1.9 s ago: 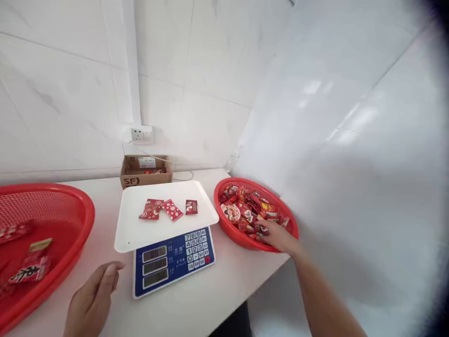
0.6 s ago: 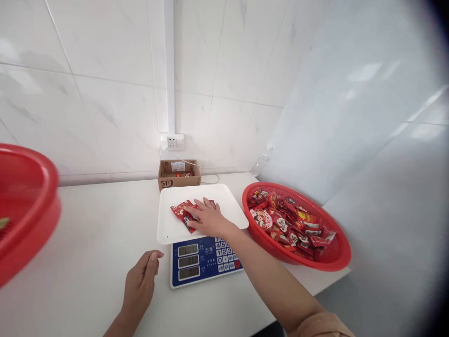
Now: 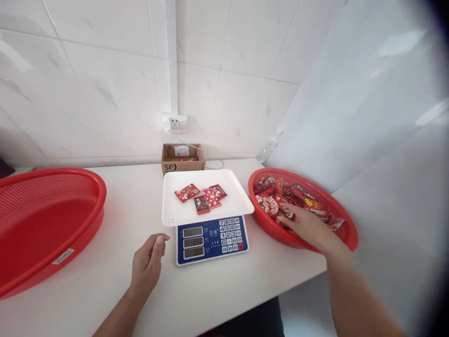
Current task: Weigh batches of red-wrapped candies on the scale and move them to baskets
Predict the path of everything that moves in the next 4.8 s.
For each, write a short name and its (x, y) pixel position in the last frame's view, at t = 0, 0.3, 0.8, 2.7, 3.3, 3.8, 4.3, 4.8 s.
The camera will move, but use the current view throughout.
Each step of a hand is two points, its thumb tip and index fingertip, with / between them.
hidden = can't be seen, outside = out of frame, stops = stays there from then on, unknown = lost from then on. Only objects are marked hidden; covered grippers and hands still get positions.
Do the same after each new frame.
red and white candy packet: hidden hidden hidden hidden hidden (312, 216) (240, 206) (226, 197)
right hand: (278, 215)/(277, 205) (292, 229)/(294, 226) (288, 226)/(295, 230) (294, 221)/(292, 207) (300, 227)/(292, 215) (311, 215)/(308, 209) (248, 207)/(247, 198) (185, 203)/(183, 190)

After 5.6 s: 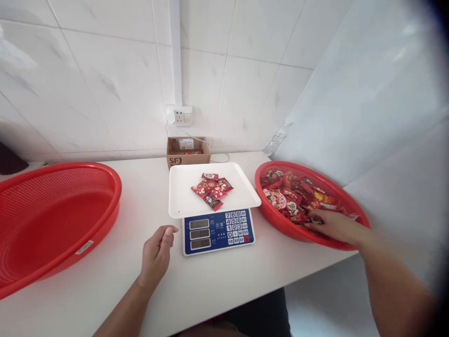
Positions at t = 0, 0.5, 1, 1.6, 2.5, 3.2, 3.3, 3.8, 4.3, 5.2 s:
long red candy packet: hidden hidden hidden hidden hidden (293, 188) (267, 185) (223, 191) stops
red plastic basket: (55, 221) (55, 221) (55, 221) (55, 221) (55, 221) (55, 221) (55, 221) (55, 221) (55, 221) (37, 231)
left hand: (169, 230)/(176, 233) (169, 227)/(175, 231) (172, 228)/(178, 231) (172, 229)/(175, 232) (172, 228)/(173, 231) (173, 229)/(176, 232) (173, 228)/(176, 232) (169, 227)/(174, 230) (168, 226)/(175, 230) (117, 221)/(102, 219)

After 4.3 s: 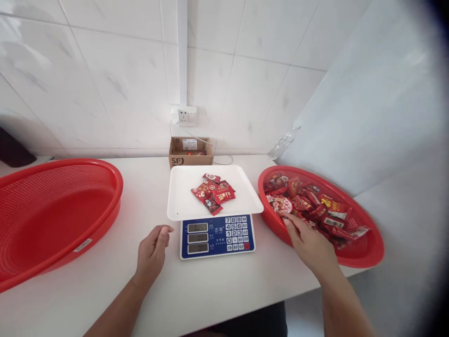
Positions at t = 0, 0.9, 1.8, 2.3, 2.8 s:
red candy packet with cream print: (201, 192) (201, 192) (204, 187) (205, 184) hidden
dark cartoon candy packet with red ends: (213, 205) (213, 205) (207, 195) (205, 191) hidden
long red candy packet: (224, 196) (224, 196) (224, 195) (214, 177) hidden
red plastic basket: (56, 217) (31, 228) (82, 212) stops
left hand: (165, 229)/(172, 233) (114, 220)/(100, 217) (231, 204)/(226, 186) (217, 180)/(213, 178) unknown

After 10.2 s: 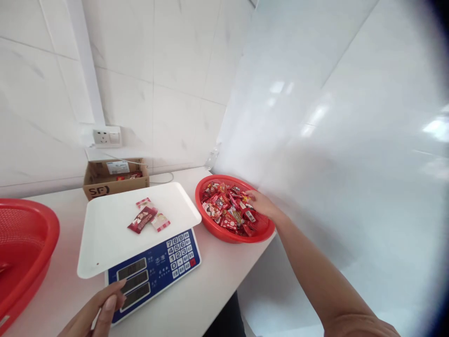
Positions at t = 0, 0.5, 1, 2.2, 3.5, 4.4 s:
red and yellow candy packet: (247, 198) (247, 199) (251, 192) (151, 209) (159, 209) (165, 206)
right hand: (247, 200)/(242, 193) (246, 214)/(246, 195) (257, 194)/(254, 193) (215, 229)/(213, 220) (159, 220)/(157, 205) (226, 225)/(225, 221)

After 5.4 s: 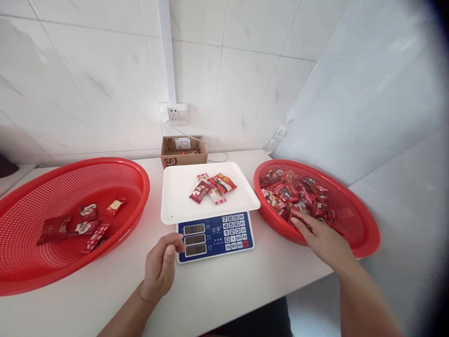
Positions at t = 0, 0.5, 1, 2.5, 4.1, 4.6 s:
pair of spotted and dark red candy packets: hidden hidden (290, 197) (222, 197) stops
right hand: (293, 218)/(290, 212) (306, 218)/(298, 212) (296, 196)/(295, 197) (227, 197)/(228, 191) (275, 219)/(274, 211) (275, 220)/(274, 211)

